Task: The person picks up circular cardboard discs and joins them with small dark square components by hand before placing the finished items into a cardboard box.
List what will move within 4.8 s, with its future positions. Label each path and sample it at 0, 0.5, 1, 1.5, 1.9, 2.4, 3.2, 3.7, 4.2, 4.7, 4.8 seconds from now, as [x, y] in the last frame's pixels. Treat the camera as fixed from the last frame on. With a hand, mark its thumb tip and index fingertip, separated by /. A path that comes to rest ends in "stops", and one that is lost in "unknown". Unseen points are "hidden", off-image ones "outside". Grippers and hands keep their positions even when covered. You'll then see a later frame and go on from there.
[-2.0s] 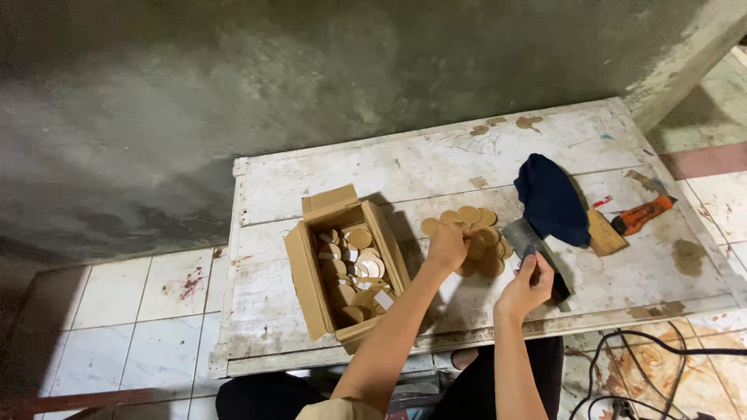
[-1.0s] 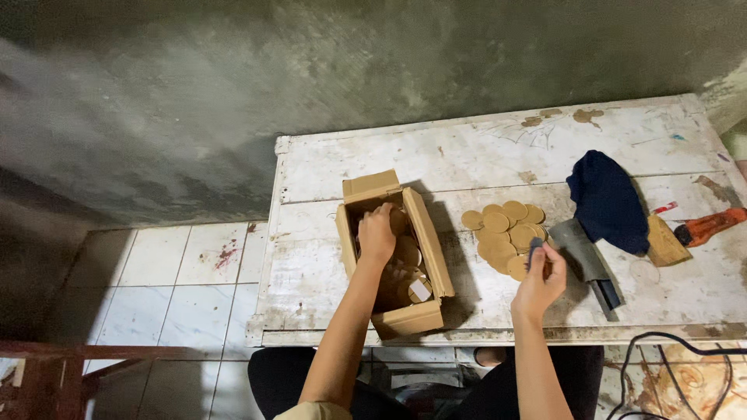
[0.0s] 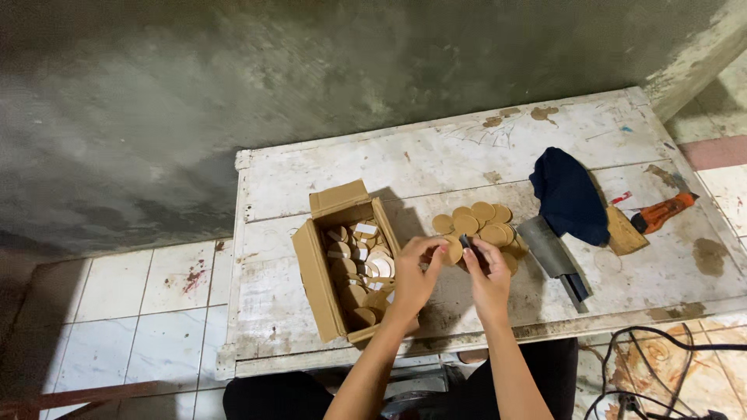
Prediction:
small dark folded sandpaper piece: [467, 244] [459, 249] [452, 242] [448, 242] [450, 241] [469, 241] [458, 256] [466, 234] [457, 239] [454, 240] [452, 246]
left hand: [442, 245]/[445, 239] [440, 244]/[431, 233] [443, 248]/[435, 237] [444, 250]/[439, 239] [440, 247]/[433, 238] [457, 236]/[445, 238] [442, 232]/[435, 234] [451, 235]/[444, 236] [456, 242]/[450, 241] [442, 236]/[436, 235] [433, 233]/[428, 234]
right hand: [466, 249]/[472, 239] [460, 252]/[458, 241] [467, 255]/[454, 236] [468, 254]/[451, 234] [464, 258]/[450, 234] [473, 261]/[475, 234] [466, 262]/[464, 236] [473, 261]/[468, 232] [476, 255]/[458, 232] stops

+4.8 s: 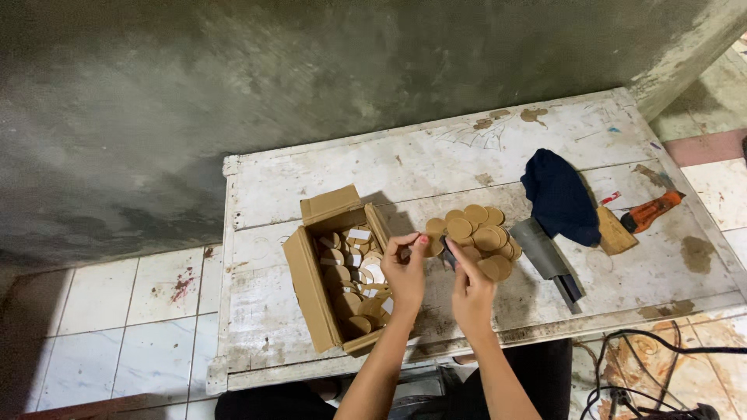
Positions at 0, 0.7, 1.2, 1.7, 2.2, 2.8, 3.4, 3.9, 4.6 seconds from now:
small dark folded sandpaper piece: [447, 250] [456, 239] [455, 246] [451, 240] [460, 239] stops
round brown cardboard disc: [431, 245] [449, 252] [443, 247] [437, 244] [447, 251] stops
left hand: [427, 237]/[422, 238] [445, 244]/[438, 240] [445, 245]/[433, 245] [443, 242]/[435, 236] [449, 247]/[444, 234] [454, 250]/[445, 241] [445, 243]/[438, 242] [452, 248]/[441, 237] [449, 248]/[446, 238]
right hand: [462, 263]/[448, 236] [469, 264]/[458, 236] [465, 266]/[459, 238] [460, 266]/[453, 237] [462, 269]/[465, 240] stops

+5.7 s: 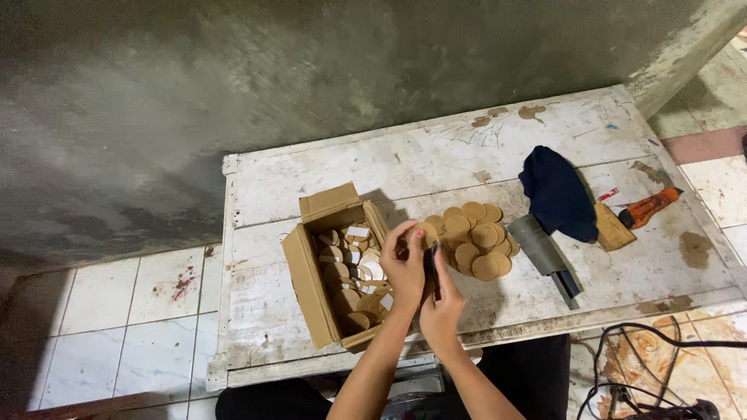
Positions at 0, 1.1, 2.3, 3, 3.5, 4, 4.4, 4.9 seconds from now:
small dark folded sandpaper piece: [431, 261] [464, 235] [456, 239] [443, 269] [489, 273] [489, 271] [489, 274] [483, 271]
round brown cardboard disc: [424, 236] [452, 247] [446, 250] [436, 246] [472, 242] hidden hidden hidden
left hand: [415, 232]/[414, 222] [450, 242]/[440, 238] [445, 242]/[431, 242] [426, 238]/[428, 237] [466, 235]/[468, 226] [434, 221]/[430, 217] [344, 250]/[340, 229] [383, 283]/[376, 259]
right hand: [427, 278]/[437, 250] [461, 266]/[470, 232] [454, 271]/[462, 238] [447, 290]/[446, 259] [484, 288]/[501, 264] [484, 286]/[501, 264] [484, 286]/[500, 267] [481, 287]/[493, 263]

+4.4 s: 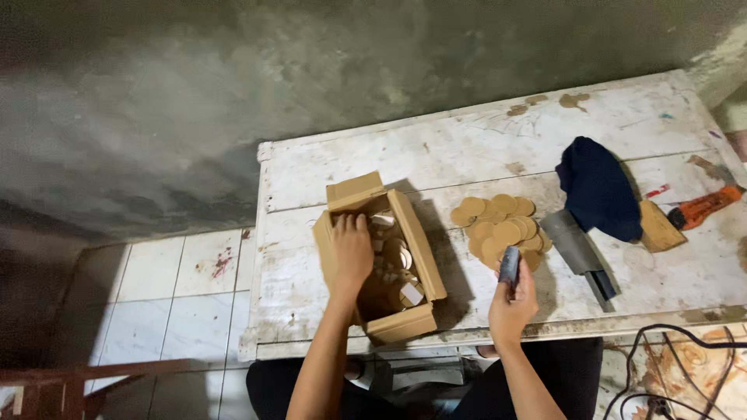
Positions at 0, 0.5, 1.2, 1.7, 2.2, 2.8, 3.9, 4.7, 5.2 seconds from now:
small dark folded sandpaper piece: [510, 266] [503, 263] [505, 262] [504, 261] [503, 261] [495, 259] [492, 261] stops
left hand: [365, 234]/[362, 214] [400, 269]/[395, 245] [397, 285]/[398, 260] [371, 232]/[372, 222] [367, 232]/[368, 223] [375, 235]/[376, 226] [374, 234]/[375, 229] [372, 236]/[371, 229] [381, 242]/[380, 237]
right hand: [504, 279]/[522, 259] [500, 278]/[514, 255] [502, 276]/[519, 256] [501, 277]/[518, 256] [499, 274]/[515, 256] [495, 272]/[506, 252] [493, 273]/[501, 249] [490, 275]/[504, 250] [488, 276]/[503, 253]

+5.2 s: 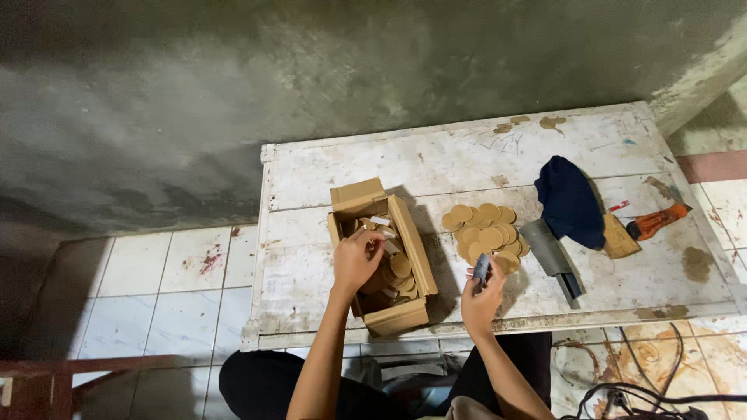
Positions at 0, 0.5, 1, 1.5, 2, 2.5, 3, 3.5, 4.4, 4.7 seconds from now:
small dark folded sandpaper piece: [481, 270] [488, 270] [497, 258] [463, 242] [460, 248] [463, 253] [465, 241] [471, 239] [460, 256] [467, 243]
left hand: [383, 247]/[383, 243] [391, 260]/[391, 247] [447, 230]/[446, 228] [456, 242]/[449, 222] [450, 238]/[443, 221] [449, 238]/[442, 223] [456, 245]/[454, 228] [456, 246]/[455, 229] [453, 239]/[447, 227] [454, 241]/[451, 233]
right hand: [478, 280]/[491, 260] [481, 283]/[502, 264] [494, 270]/[519, 246] [461, 260]/[464, 230] [468, 256]/[465, 237] [470, 260]/[466, 238] [475, 258]/[468, 236] [479, 258]/[471, 236] [466, 269]/[468, 244] [468, 265]/[471, 240]

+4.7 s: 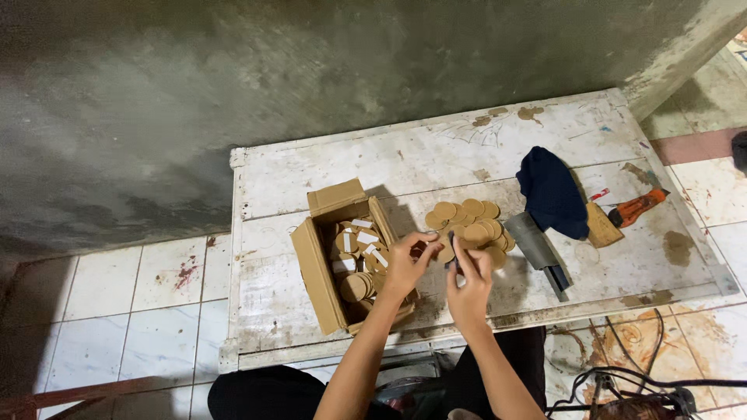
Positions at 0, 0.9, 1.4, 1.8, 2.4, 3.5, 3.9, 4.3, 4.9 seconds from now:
round brown cardboard disc: [441, 249] [432, 240] [446, 241] [430, 235] [429, 239] [433, 239] [447, 251] [450, 247] [445, 243]
left hand: [438, 241]/[435, 233] [442, 244]/[427, 223] [445, 247]/[434, 233] [437, 247]/[426, 224] [435, 243]/[420, 227] [431, 239]/[417, 227] [446, 248]/[448, 239] [445, 247]/[441, 241] [449, 247]/[441, 246]
right hand: [455, 266]/[456, 239] [461, 264]/[451, 242] [462, 251]/[463, 231] [465, 251]/[447, 236] [474, 255]/[448, 241] [470, 252]/[452, 235] [470, 256]/[459, 234] [469, 259]/[461, 236] [464, 260]/[463, 237]

